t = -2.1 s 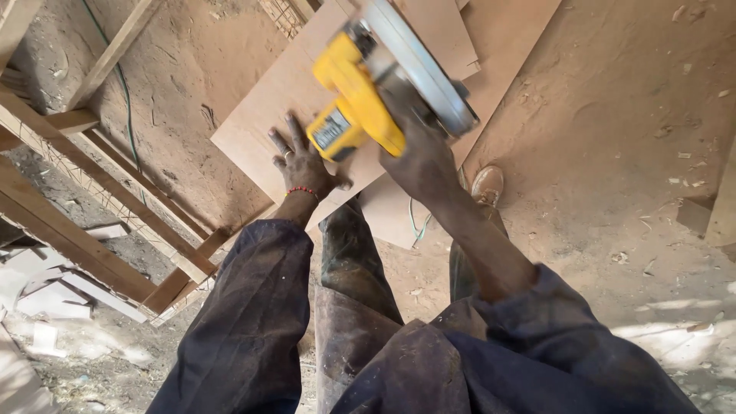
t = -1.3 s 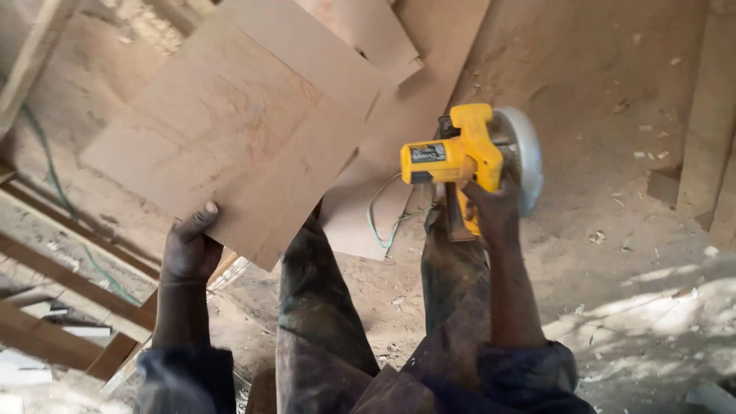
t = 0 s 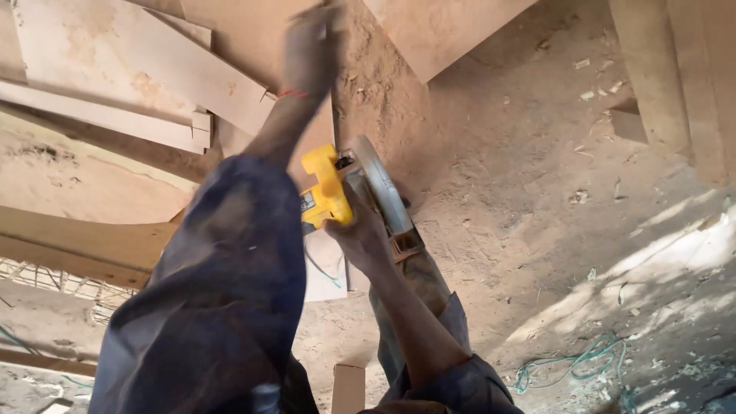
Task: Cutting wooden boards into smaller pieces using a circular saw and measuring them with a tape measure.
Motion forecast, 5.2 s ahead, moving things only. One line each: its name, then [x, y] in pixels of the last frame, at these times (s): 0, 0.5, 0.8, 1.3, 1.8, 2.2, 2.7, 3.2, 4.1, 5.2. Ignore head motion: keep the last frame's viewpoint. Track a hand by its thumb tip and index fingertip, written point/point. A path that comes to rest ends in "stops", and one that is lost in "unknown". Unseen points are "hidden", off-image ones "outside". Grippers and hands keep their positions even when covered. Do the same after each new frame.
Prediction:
yellow circular saw: [351, 193] [315, 204] [307, 201] [325, 197] [319, 189] [345, 183] [349, 190] [360, 190] [386, 181] [345, 206]
rectangular cut board: [98, 55] [98, 55] [102, 128] [1, 108] outside [157, 92] [328, 3] [414, 58] stops
long pencil-marked board: [293, 127] [293, 127] [293, 127] [293, 127] [293, 127] [293, 127] [293, 127] [293, 127] [265, 118] [206, 198]
left hand: [329, 50]/[333, 43] [214, 152]/[211, 155] [225, 153]/[211, 155] [100, 106]/[123, 118] [148, 165]/[130, 167] [192, 143]/[183, 146] [282, 50]/[281, 45] [278, 100]/[259, 100] [331, 112]/[296, 97] [198, 194]/[184, 198]
right hand: [327, 218]/[332, 189] [302, 231]/[311, 213] [297, 228]/[307, 212] [308, 222]/[317, 200] [291, 220]/[315, 205] [316, 212]/[337, 202] [321, 218]/[336, 184] [328, 211]/[345, 176] [361, 205]/[383, 198] [327, 232]/[346, 218]

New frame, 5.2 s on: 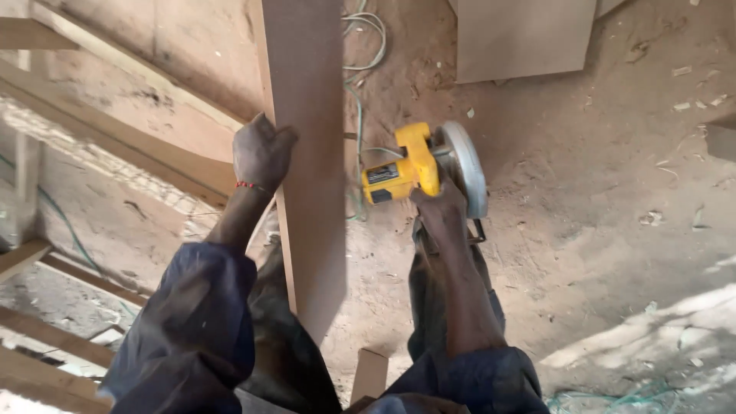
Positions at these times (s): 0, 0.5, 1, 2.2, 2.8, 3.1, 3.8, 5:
yellow circular saw: [428, 169] [483, 208] [496, 236] [337, 380] [241, 292] [240, 296] [233, 296] [218, 284]
long pencil-marked board: [308, 138] outside outside [7, 337] [40, 280] [61, 264] [58, 262] [53, 243]
right hand: [408, 190]/[424, 182] [469, 224]/[477, 210] [478, 259]/[496, 245] outside/[345, 379] [241, 409]/[241, 318] [220, 397]/[226, 312] [224, 391]/[209, 318] [210, 387]/[198, 304]

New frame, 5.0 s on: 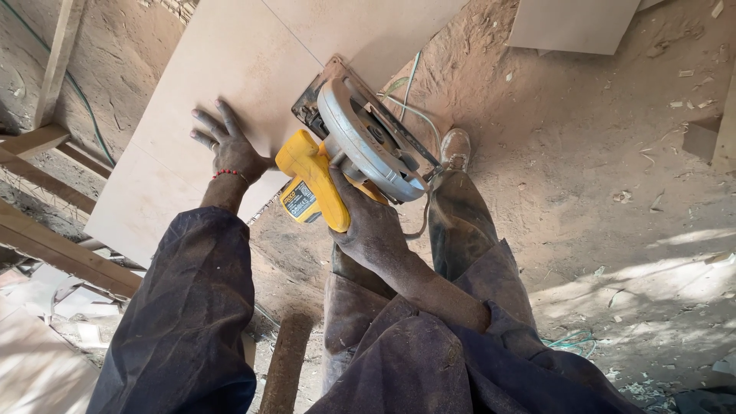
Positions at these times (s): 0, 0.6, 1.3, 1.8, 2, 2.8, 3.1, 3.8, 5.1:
yellow circular saw: [347, 149] [334, 137] [306, 111] [269, 74] [255, 59] [191, 0] outside [204, 35] [388, 171]
long pencil-marked board: [230, 92] [220, 97] [213, 103] [196, 120] [192, 124] [191, 147] [192, 156] [211, 163] [277, 90]
left hand: [282, 165]/[217, 102] [278, 169]/[221, 103] [266, 150]/[224, 106] [260, 155]/[222, 102] [261, 154]/[222, 105] [267, 145]/[223, 113] [285, 159]/[225, 111] [276, 169]/[218, 135] [259, 177]/[221, 202]
right hand: [330, 224]/[331, 161] [317, 212]/[318, 150] [289, 187]/[289, 124] [251, 152]/[248, 88] [237, 135]/[232, 65] [172, 87]/[156, 0] [114, 20]/outside [221, 87]/[196, 29] [376, 229]/[388, 182]

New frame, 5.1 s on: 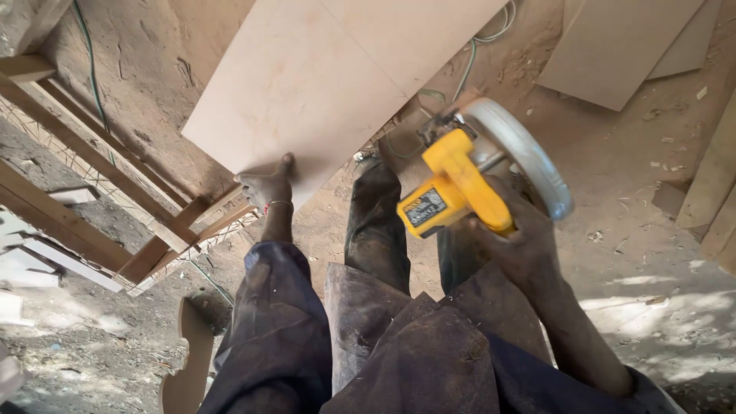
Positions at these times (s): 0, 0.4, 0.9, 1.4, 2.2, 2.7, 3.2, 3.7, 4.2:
yellow circular saw: [483, 170] [449, 144] [442, 148] [445, 146] [435, 136] [432, 132] [427, 125] [417, 110] [405, 99]
long pencil-marked board: [328, 75] [315, 74] [312, 71] [309, 70] [300, 77] [296, 76] [292, 76] [288, 72] [281, 75]
left hand: [291, 158]/[243, 177] [321, 160]/[257, 163] [317, 156]/[251, 152] [314, 155]/[251, 154] [316, 153]/[251, 154] [315, 154]/[251, 154] [314, 154]/[251, 155] [312, 156]/[247, 151] [301, 167]/[247, 152]
right hand: [461, 224]/[477, 180] [430, 209]/[436, 162] [412, 214]/[418, 164] [414, 214]/[418, 159] [408, 209]/[410, 153] [405, 205]/[407, 150] [399, 199]/[400, 142] [387, 186]/[388, 128] [376, 172]/[375, 114]

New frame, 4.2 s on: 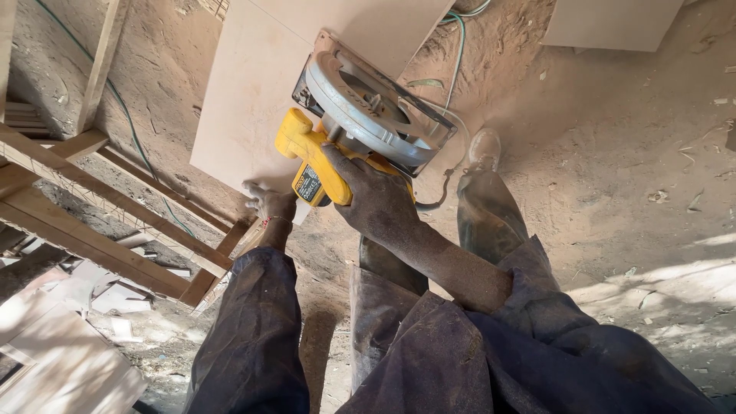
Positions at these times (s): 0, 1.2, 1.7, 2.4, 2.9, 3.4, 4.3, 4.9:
yellow circular saw: [351, 123] [287, 84] [255, 60] [200, 22] [163, 2] [159, 19] [315, 45] [555, 13]
long pencil-marked board: [265, 109] [251, 125] [277, 134] [290, 130] [287, 127] [285, 135] [266, 121] [280, 123]
left hand: [300, 189]/[250, 185] [300, 188]/[248, 184] [296, 190]/[248, 181] [305, 184]/[247, 182] [313, 183]/[248, 183] stops
right hand: [339, 197]/[323, 145] [275, 160]/[255, 102] [245, 142]/[224, 81] [188, 107]/[157, 40] [145, 85]/[120, 6] [191, 90]/[150, 21] [336, 116]/[322, 62] [532, 55]/[538, 38]

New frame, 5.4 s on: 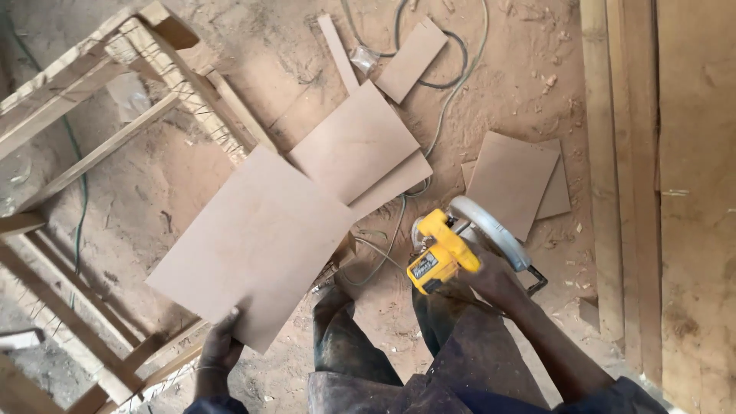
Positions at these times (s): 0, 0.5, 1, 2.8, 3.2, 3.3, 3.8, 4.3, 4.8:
yellow circular saw: [466, 244] [373, 316] [99, 402] outside hidden hidden hidden hidden hidden
long pencil-marked board: [253, 247] [232, 348] outside hidden outside [253, 366] [400, 219] [398, 237] [403, 241]
squarish cut board: [354, 144] [354, 144] [354, 144] [354, 144] [354, 144] [354, 144] [354, 144] [354, 144] [365, 161]
left hand: [235, 305]/[248, 295] outside/[252, 402] outside unknown
right hand: [452, 270]/[456, 242] [391, 361]/[370, 316] outside/[113, 397] [172, 328]/[158, 311] [379, 214]/[378, 203] [413, 213]/[412, 205] [464, 165]/[468, 165] [413, 141]/[420, 141] [394, 132]/[403, 128]

